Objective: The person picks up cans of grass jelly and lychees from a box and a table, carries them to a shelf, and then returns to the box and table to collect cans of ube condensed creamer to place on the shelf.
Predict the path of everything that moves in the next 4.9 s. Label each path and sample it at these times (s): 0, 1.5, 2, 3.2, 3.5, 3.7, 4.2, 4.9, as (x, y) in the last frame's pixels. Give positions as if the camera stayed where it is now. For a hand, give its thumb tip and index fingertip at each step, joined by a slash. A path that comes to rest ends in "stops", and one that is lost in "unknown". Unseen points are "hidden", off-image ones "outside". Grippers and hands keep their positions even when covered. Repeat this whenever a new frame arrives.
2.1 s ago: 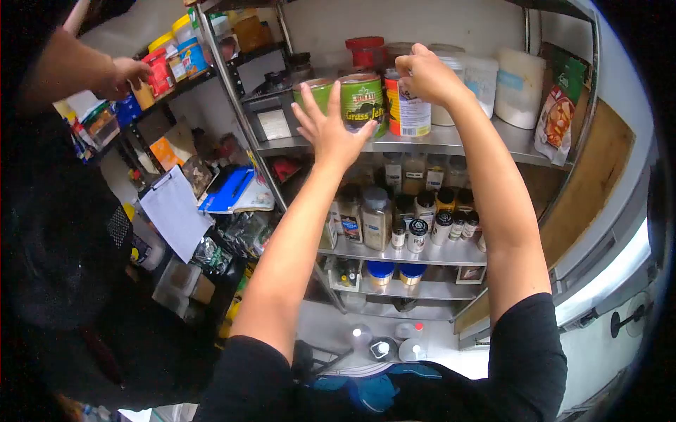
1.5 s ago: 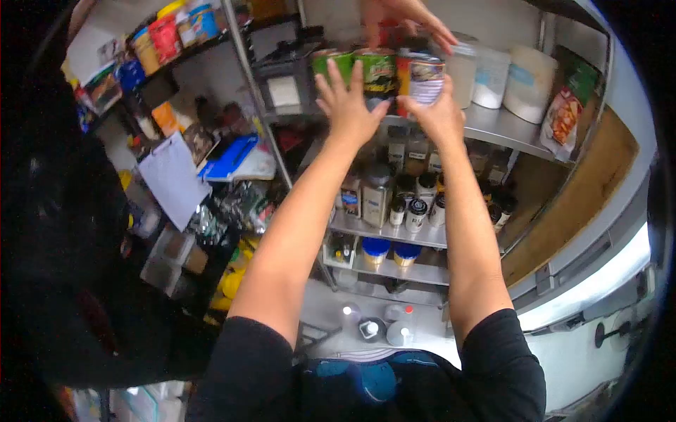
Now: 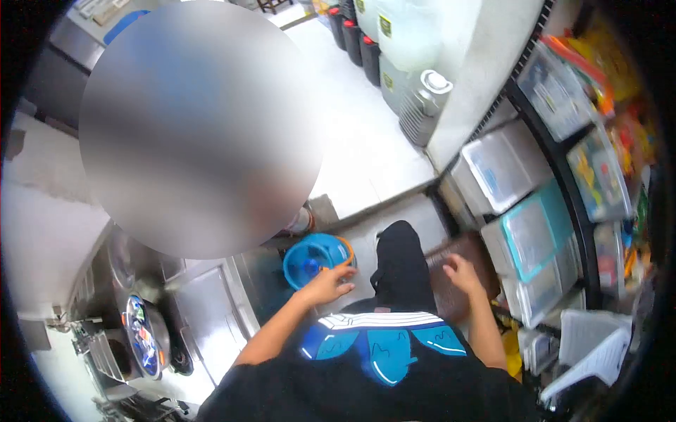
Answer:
left hand: (354, 286)/(355, 270) outside outside outside (220, 1)/(219, 3) (205, 6)/(204, 8) (180, 17)/(175, 20) (178, 17)/(170, 22)
right hand: (445, 268)/(448, 257) outside outside outside outside outside (191, 8)/(188, 8) (185, 13)/(183, 13)

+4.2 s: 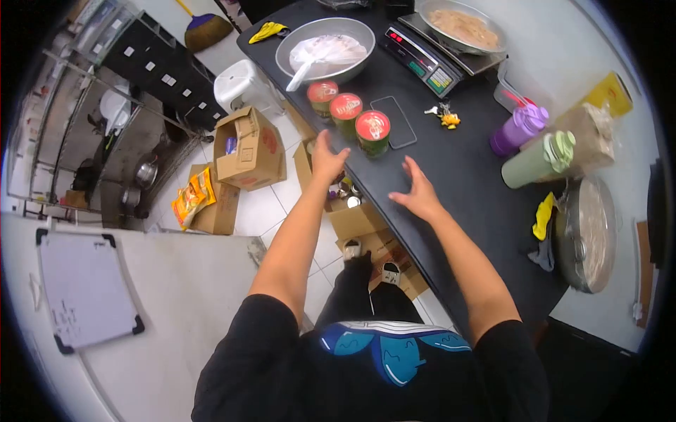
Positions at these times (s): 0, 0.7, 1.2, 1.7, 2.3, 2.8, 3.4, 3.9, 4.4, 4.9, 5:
green grass jelly can with red lid: (373, 133) (384, 150) (359, 127) (335, 122) (336, 345) outside outside outside outside outside outside
green grass jelly can with red lid: (346, 114) (358, 99) (303, 134) (299, 126) (300, 359) outside outside outside outside outside outside
green grass jelly can with red lid: (323, 99) (323, 99) (323, 99) (315, 98) (298, 323) outside outside outside hidden outside outside
left hand: (347, 151)/(327, 132) (372, 112)/(341, 92) (299, 152)/(305, 121) (288, 144)/(304, 112) (303, 381)/(291, 335) outside outside outside unknown
right hand: (392, 198)/(409, 159) (372, 166)/(391, 134) (364, 145)/(353, 112) (346, 145)/(325, 110) (359, 364)/(315, 331) outside outside outside unknown

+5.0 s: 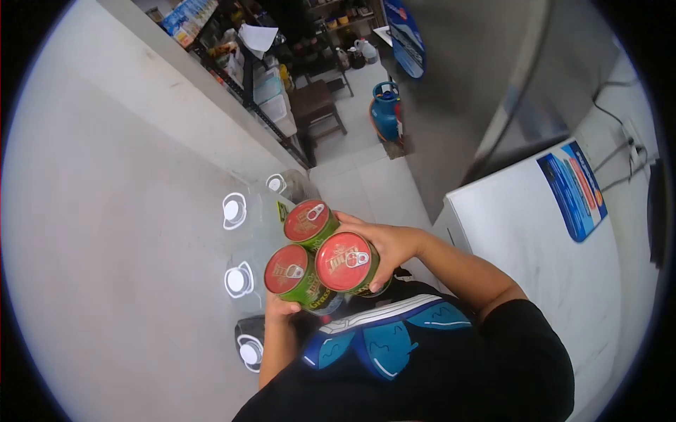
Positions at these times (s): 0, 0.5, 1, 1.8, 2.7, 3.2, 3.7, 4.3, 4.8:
green grass jelly can with red lid: (349, 264) (296, 97) (340, 32) (364, 13) outside outside outside outside outside
green grass jelly can with red lid: (297, 279) (267, 119) (319, 38) (351, 10) outside outside outside outside outside
green grass jelly can with red lid: (312, 225) (279, 83) (332, 23) (362, 4) outside outside outside hidden hidden
left hand: (297, 307)/(287, 256) (265, 128)/(267, 116) (315, 40)/(321, 37) (346, 13)/(357, 10) outside outside outside outside outside
right hand: (373, 294)/(326, 242) (314, 112)/(292, 94) (347, 40)/(338, 30) (363, 19)/(365, 12) outside outside outside outside outside

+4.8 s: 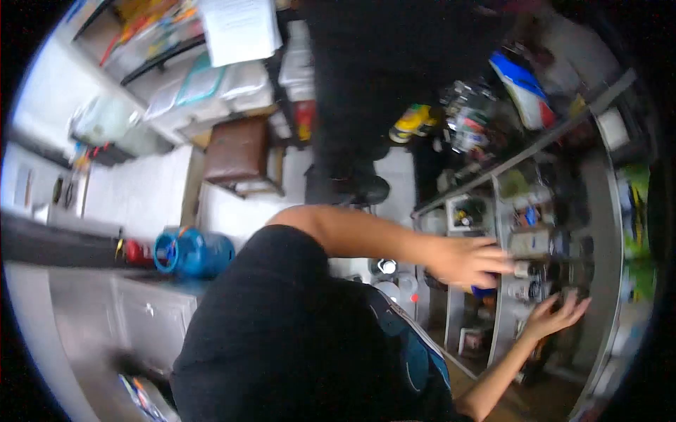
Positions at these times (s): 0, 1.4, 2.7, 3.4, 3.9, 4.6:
left hand: (474, 283)/(485, 280) (109, 198)/(109, 195) (58, 172)/(60, 172) (48, 171)/(49, 171) (43, 181)/(44, 181) (46, 222)/(47, 223)
right hand: (558, 293)/(575, 288) (124, 145)/(129, 145) (64, 148)/(65, 146) (52, 161)/(53, 160) (49, 163)/(50, 162) (45, 198)/(45, 198)

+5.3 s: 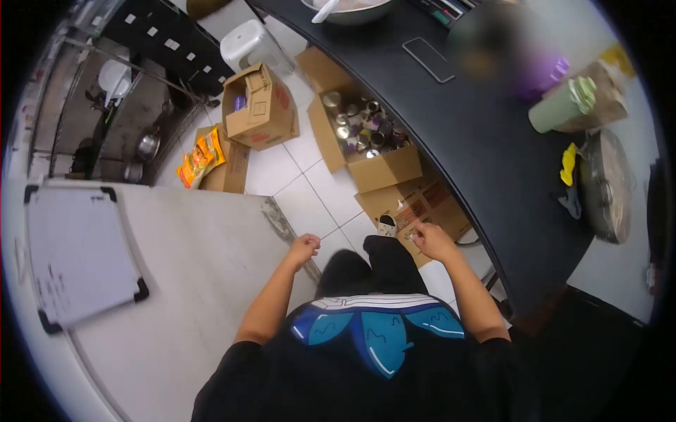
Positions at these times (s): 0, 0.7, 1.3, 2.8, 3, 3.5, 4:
purple ube condensed creamer can: hidden hidden (358, 120) (423, 71) (425, 68) (396, 45) (407, 64)
purple ube condensed creamer can: hidden (344, 109) (364, 114) (422, 113) (420, 113) (426, 115) (442, 134)
left hand: (317, 240)/(320, 239) (332, 138)/(331, 130) (355, 122)/(352, 112) (405, 86)/(409, 53) (399, 85)/(405, 55) (368, 66)/(378, 49) (387, 91)/(387, 55)
right hand: (414, 237)/(416, 233) (372, 152)/(375, 141) (364, 123)/(375, 114) (438, 125)/(477, 121) (437, 117)/(476, 107) (453, 131)/(473, 118) (475, 160)/(478, 135)

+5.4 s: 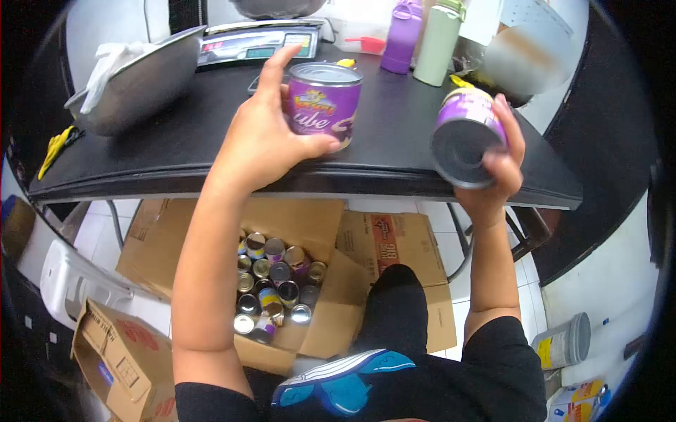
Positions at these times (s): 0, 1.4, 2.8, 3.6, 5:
purple ube condensed creamer can: (322, 104) (361, 78) (361, 78) hidden hidden
purple ube condensed creamer can: (468, 137) (411, 107) (411, 107) (448, 119) hidden
purple ube condensed creamer can: (263, 330) (263, 330) (260, 322) (387, 123) hidden
purple ube condensed creamer can: (297, 261) (297, 261) (297, 261) (297, 261) (265, 297)
left hand: (333, 144)/(298, 49) (197, 280)/(191, 276) (275, 335)/(263, 324) (409, 148)/(368, 46) (236, 308)/(251, 296)
right hand: (446, 153)/(491, 139) (451, 143)/(468, 118) (547, 210)/(555, 173) (463, 146)/(483, 105) (273, 252)/(280, 242)

